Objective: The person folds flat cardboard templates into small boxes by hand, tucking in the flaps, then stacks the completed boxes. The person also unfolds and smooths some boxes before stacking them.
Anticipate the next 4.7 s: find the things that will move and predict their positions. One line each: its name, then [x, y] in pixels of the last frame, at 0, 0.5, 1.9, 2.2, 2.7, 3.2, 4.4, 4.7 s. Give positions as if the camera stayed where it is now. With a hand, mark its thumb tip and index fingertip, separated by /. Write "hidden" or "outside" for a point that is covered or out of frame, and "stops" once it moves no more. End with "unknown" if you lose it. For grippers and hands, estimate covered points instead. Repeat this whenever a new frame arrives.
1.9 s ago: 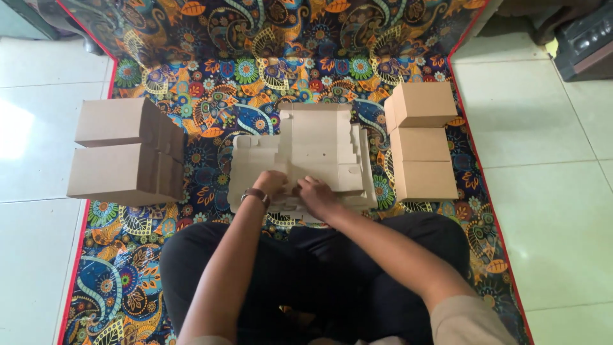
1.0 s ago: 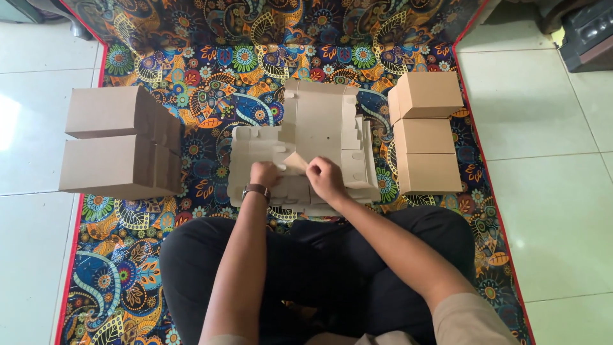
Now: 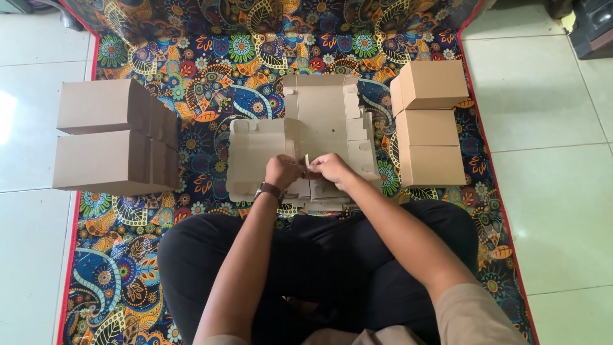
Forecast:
brown cardboard box template with scalloped lid: [325, 129] [325, 125] [325, 129] [325, 131] [320, 131] [305, 129] [287, 121] [288, 122]
left hand: [297, 170]/[295, 164] [296, 166]/[293, 161] [307, 169]/[298, 170] [307, 169]/[296, 171] [307, 165]/[292, 167] [298, 165]/[291, 148] [300, 161]/[304, 161] [300, 160]/[303, 160]
right hand: [309, 166]/[309, 166] [308, 165]/[310, 169] [316, 174]/[307, 165] [310, 175]/[303, 168] [302, 162]/[301, 167] [340, 162]/[341, 160] [312, 157]/[318, 147] [312, 159]/[318, 149]

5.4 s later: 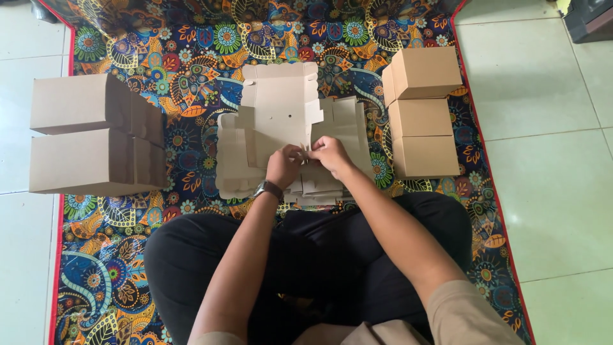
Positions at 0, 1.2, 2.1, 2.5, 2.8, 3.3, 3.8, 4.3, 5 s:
brown cardboard box template with scalloped lid: [282, 117] [277, 119] [287, 115] [310, 100] [340, 107] [349, 106] [327, 130] stops
left hand: [298, 161]/[299, 153] [297, 165]/[301, 156] [285, 135]/[260, 129] [317, 149]/[306, 116] [321, 160]/[323, 126] [304, 148]/[305, 132] [301, 152]/[299, 158] [296, 146]/[297, 155] [296, 144]/[295, 149]
right hand: [306, 155]/[311, 148] [305, 162]/[300, 155] [327, 141]/[323, 138] [334, 94]/[333, 104] [342, 102]/[343, 99] [325, 117]/[325, 112] [304, 145]/[303, 148] [303, 142]/[305, 141] [298, 145]/[302, 145]

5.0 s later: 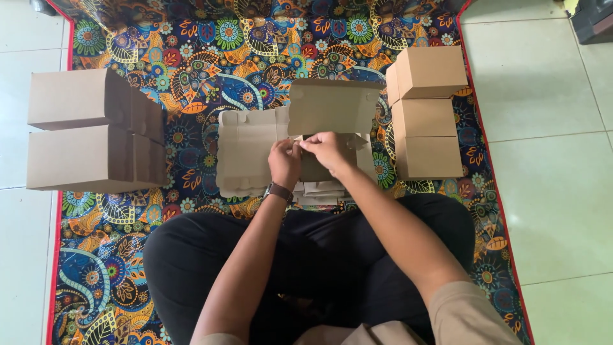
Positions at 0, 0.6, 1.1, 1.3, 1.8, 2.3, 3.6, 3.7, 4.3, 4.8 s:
brown cardboard box template with scalloped lid: [329, 129] [328, 125] [321, 124] [316, 121] [310, 124] [299, 116] [281, 135] [279, 144] stops
left hand: [297, 143]/[296, 147] [305, 141]/[294, 144] [301, 139]/[293, 144] [295, 141]/[293, 145] [285, 146]/[285, 148] [284, 143]/[282, 151] [310, 143]/[310, 133] [306, 145]/[306, 138] [301, 133]/[299, 135] [305, 134]/[301, 136]
right hand: [300, 144]/[304, 144] [307, 142]/[304, 137] [304, 150]/[297, 146] [301, 146]/[298, 147] [299, 147]/[300, 143] [324, 123]/[334, 117] [312, 133]/[316, 137] stops

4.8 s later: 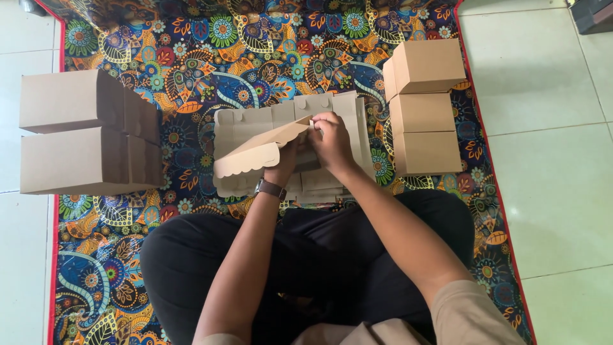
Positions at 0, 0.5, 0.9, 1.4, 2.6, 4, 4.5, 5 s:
brown cardboard box template with scalloped lid: [276, 147] [275, 146] [274, 144] [275, 145] [280, 145] [305, 131] [309, 136] [309, 136]
left hand: [301, 133]/[298, 135] [292, 128]/[293, 131] [304, 134]/[300, 136] [302, 133]/[298, 136] [305, 137]/[301, 136] [291, 122]/[293, 118] [295, 122]/[295, 122] [297, 123]/[296, 124]
right hand: [309, 129]/[314, 135] [309, 129]/[312, 134] [310, 132]/[310, 135] [310, 132]/[309, 132] [306, 137]/[313, 124] [302, 119]/[312, 120] [304, 125]/[303, 129] [304, 125]/[305, 129]

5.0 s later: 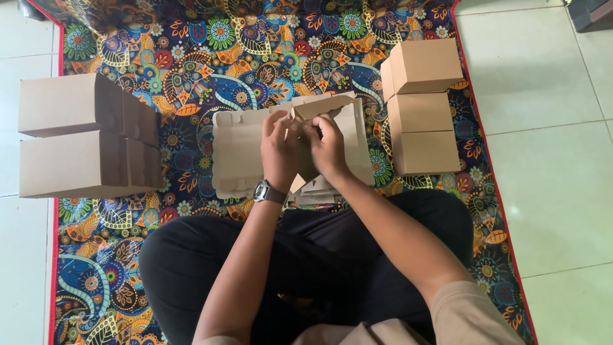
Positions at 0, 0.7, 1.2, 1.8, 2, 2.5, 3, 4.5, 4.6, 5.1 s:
brown cardboard box template with scalloped lid: [308, 137] [312, 136] [318, 138] [279, 139] [287, 138] [295, 143] stops
left hand: [296, 123]/[295, 124] [308, 129]/[296, 121] [296, 129]/[292, 116] [233, 119]/[225, 103] [247, 117]/[235, 110] [284, 126]/[281, 119] [292, 128]/[292, 129] [297, 132]/[293, 131] stops
right hand: [303, 125]/[304, 129] [303, 127]/[303, 122] [298, 125]/[295, 124] [309, 122]/[321, 110] [321, 117]/[325, 115] [303, 123]/[302, 121] [305, 122]/[305, 123] stops

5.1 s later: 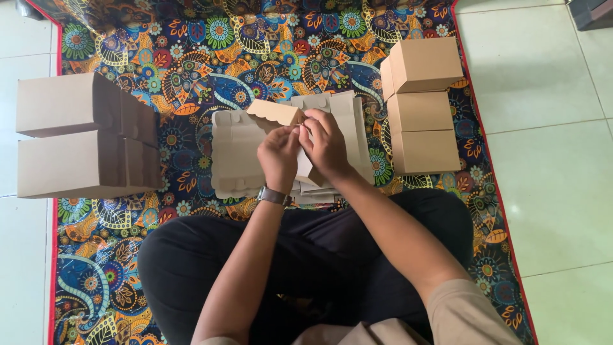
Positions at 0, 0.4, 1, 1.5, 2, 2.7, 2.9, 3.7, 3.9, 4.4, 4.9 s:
brown cardboard box template with scalloped lid: [293, 140] [294, 140] [293, 140] [293, 141] [294, 142] [293, 141] [298, 141] [300, 141] [299, 140] [309, 132] [314, 138]
left hand: [296, 132]/[293, 130] [296, 129]/[294, 129] [292, 128]/[293, 129] [292, 129]/[292, 130] [295, 131]/[294, 131] [296, 131]/[296, 119] [294, 133]/[299, 121] [291, 131]/[289, 127] [290, 130]/[292, 128] [278, 130]/[268, 120] [277, 140]/[278, 120]
right hand: [301, 125]/[305, 126] [304, 124]/[307, 127] [303, 122]/[307, 125] [301, 124]/[306, 128] [300, 124]/[302, 126] [297, 132]/[304, 126] [298, 134]/[314, 117] [291, 137]/[301, 120] [290, 138]/[300, 121] [333, 120]/[333, 99] [348, 123]/[339, 102]

